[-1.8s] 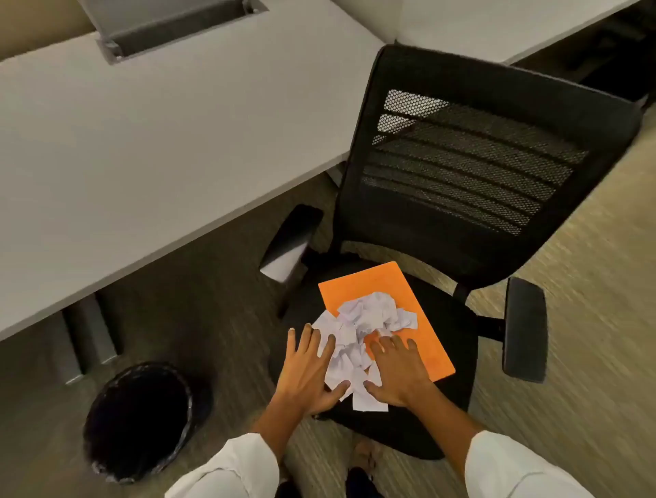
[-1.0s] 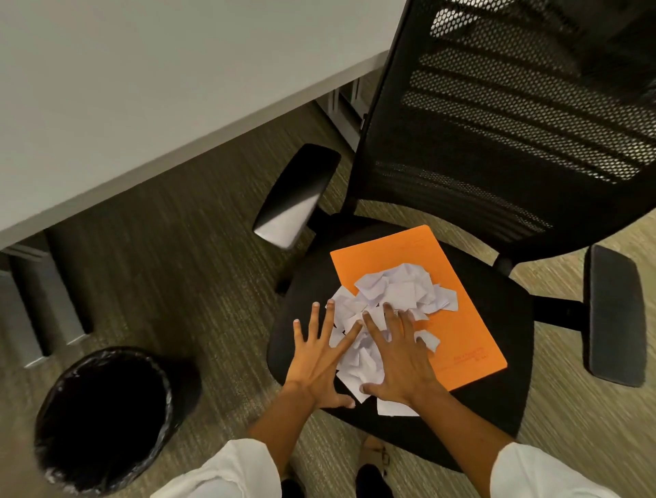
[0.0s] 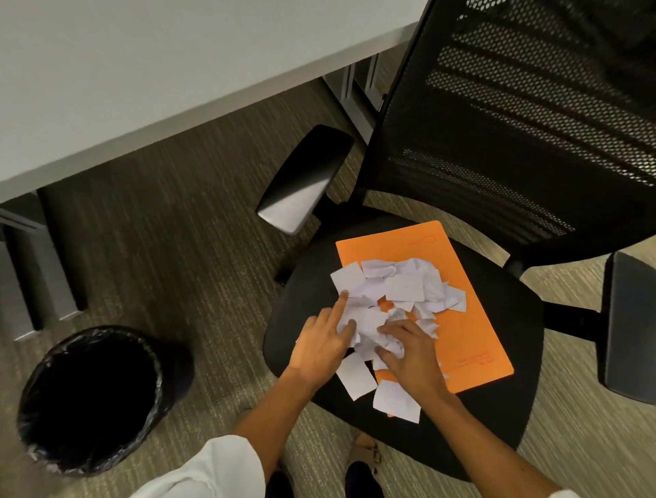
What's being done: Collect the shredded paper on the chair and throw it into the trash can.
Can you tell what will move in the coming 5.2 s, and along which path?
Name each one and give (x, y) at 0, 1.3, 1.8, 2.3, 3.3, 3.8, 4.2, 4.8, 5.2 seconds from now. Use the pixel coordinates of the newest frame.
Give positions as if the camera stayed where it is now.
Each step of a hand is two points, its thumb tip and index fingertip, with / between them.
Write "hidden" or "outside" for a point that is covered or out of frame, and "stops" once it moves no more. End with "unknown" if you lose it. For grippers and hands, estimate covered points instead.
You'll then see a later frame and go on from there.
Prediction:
bunch of white paper scraps: (371, 327) (354, 325) (352, 322) (329, 329) (293, 338) (312, 340) (310, 331) (311, 332) (317, 332)
flat white paper scraps: hidden hidden hidden (349, 338) (337, 346) stops
left hand: (336, 352)/(343, 332) (309, 320)/(316, 309) (355, 338)/(323, 303) (331, 331)/(313, 311) (291, 341)/(273, 320) (302, 349)/(296, 325) (300, 345)/(300, 328) (298, 333)/(296, 317) (308, 335)/(301, 319)
right hand: (378, 351)/(379, 331) (344, 339)/(353, 315) (341, 351)/(359, 309) (390, 339)/(405, 310) (408, 378)/(411, 366) (300, 351)/(305, 329) (293, 348)/(313, 301) (313, 341)/(312, 326) (313, 342)/(342, 316)

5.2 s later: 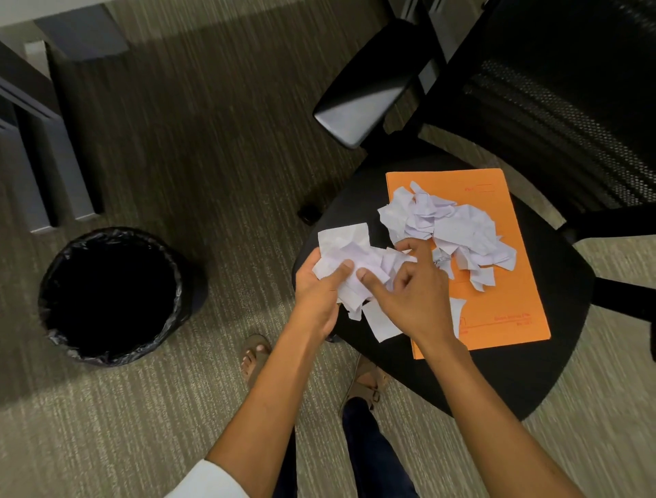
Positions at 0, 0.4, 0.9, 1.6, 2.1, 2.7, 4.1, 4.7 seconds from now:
bunch of white paper scraps: (354, 265) (299, 254) (288, 263) (274, 272) (257, 274) (108, 309) (160, 285) (160, 285)
flat white paper scraps: (406, 270) (406, 270) (386, 284) (327, 289) (219, 269) outside hidden hidden
left hand: (351, 264)/(346, 245) (296, 252)/(285, 237) (284, 263)/(272, 248) (260, 272)/(248, 256) (228, 278)/(219, 262) (49, 321)/(54, 313) (381, 327)/(401, 281) (411, 220)/(407, 215)
right hand: (363, 268)/(396, 247) (382, 284)/(403, 247) (379, 283)/(383, 276) (336, 296)/(331, 259) (272, 255)/(277, 237) (67, 280)/(77, 275) (446, 309)/(472, 296) (492, 257)/(501, 259)

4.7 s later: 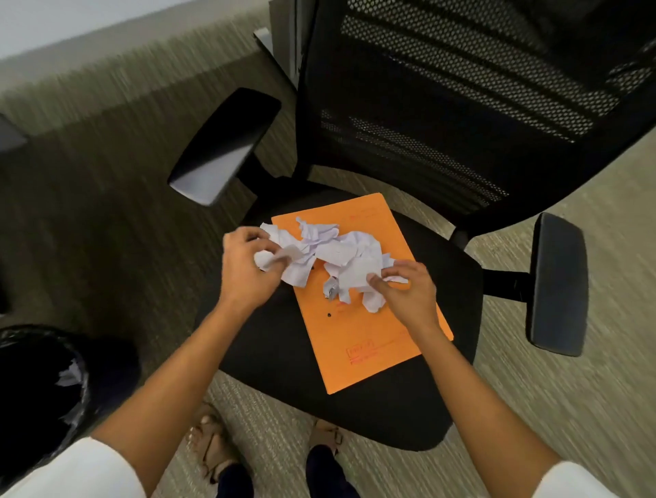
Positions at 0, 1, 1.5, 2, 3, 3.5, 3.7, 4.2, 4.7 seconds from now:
bunch of white paper scraps: (333, 257) (337, 264) (331, 277) (289, 294) (31, 404) (70, 393) stops
left hand: (286, 259)/(281, 255) (290, 260)/(285, 255) (301, 278)/(301, 263) (273, 287)/(265, 273) outside outside (16, 402)/(9, 411) (232, 285)/(218, 284) (353, 304)/(353, 250)
right hand: (369, 277)/(378, 277) (374, 257)/(386, 249) (341, 269)/(347, 253) (274, 291)/(294, 275) (22, 295)/(15, 326) (7, 313)/(6, 341) (56, 300)/(53, 323) (299, 257)/(291, 264) (361, 315)/(381, 248)

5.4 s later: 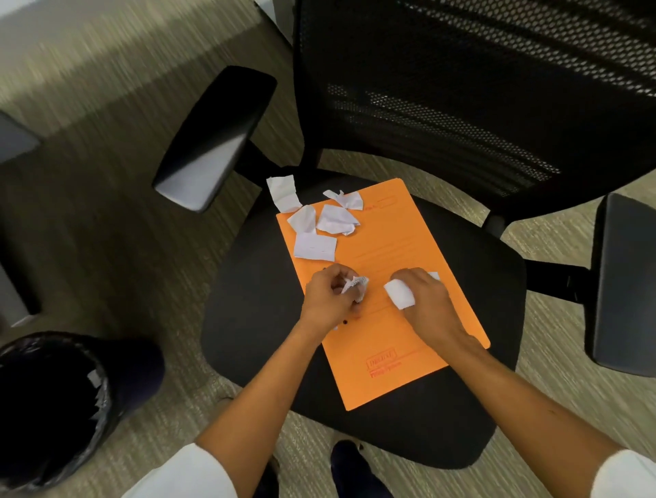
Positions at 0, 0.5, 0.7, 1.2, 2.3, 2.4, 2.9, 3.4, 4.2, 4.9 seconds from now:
bunch of crumpled white paper scraps: (395, 292) (346, 294) (336, 296) (324, 285) (299, 275) (304, 273) (275, 281) (267, 286) (291, 283) (264, 284)
left hand: (359, 288)/(357, 285) (330, 271)/(343, 261) (327, 275)/(332, 262) (306, 286)/(296, 261) (301, 266)/(300, 254) (296, 266)/(291, 249) (267, 264)/(263, 246) (258, 271)/(253, 254) (276, 270)/(271, 253) (264, 276)/(263, 258)
right hand: (406, 300)/(391, 279) (346, 267)/(341, 260) (337, 269)/(326, 261) (353, 252)/(348, 232) (303, 246)/(321, 221) (323, 237)/(332, 220) (300, 225)/(345, 181) (297, 241)/(302, 221) (289, 222)/(280, 223) (240, 262)/(268, 218)

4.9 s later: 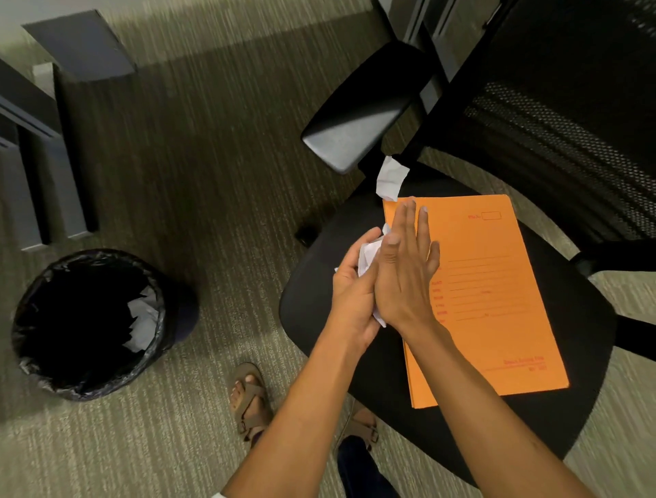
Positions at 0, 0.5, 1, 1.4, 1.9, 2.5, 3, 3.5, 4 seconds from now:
bunch of crumpled white paper scraps: (371, 262) (344, 288) (302, 293) (298, 292) (294, 294) (298, 291) (303, 295) (308, 300) (302, 300)
small wad of white paper scraps: hidden (392, 296) (392, 288) (346, 287) (385, 211) (385, 179) (369, 262) (356, 273) (357, 274)
left hand: (388, 253)/(383, 235) (343, 272)/(331, 248) (299, 279)/(285, 259) (289, 279)/(274, 260) (278, 279)/(265, 260) (280, 276)/(267, 254) (289, 279)/(274, 258) (293, 284)/(277, 263) (282, 288)/(268, 267)
right hand: (393, 232)/(407, 198) (449, 248)/(432, 244) (392, 292)/(394, 276) (346, 289)/(349, 284) (385, 208)/(400, 200) (382, 186)/(391, 185) (371, 271)/(382, 259) (357, 271)/(365, 264) (356, 271)/(362, 255)

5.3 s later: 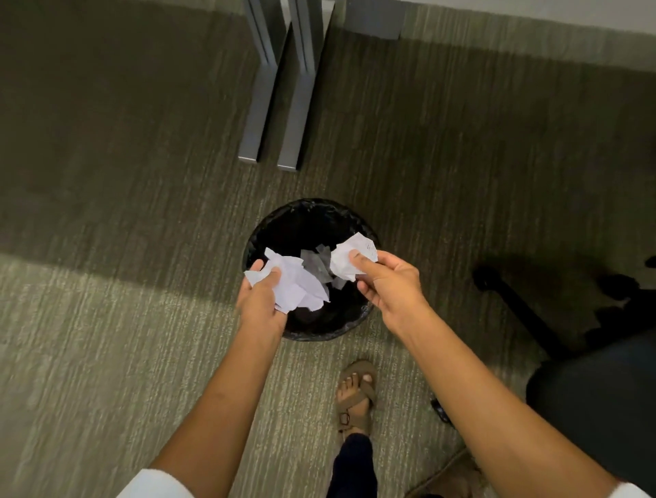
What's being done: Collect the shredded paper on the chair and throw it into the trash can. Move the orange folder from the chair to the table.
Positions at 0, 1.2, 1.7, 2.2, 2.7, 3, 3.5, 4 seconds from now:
bunch of crumpled white paper scraps: (290, 282) (332, 280) stops
left hand: (280, 271)/(266, 262) outside outside outside unknown
right hand: (348, 255)/(354, 254) outside outside outside unknown

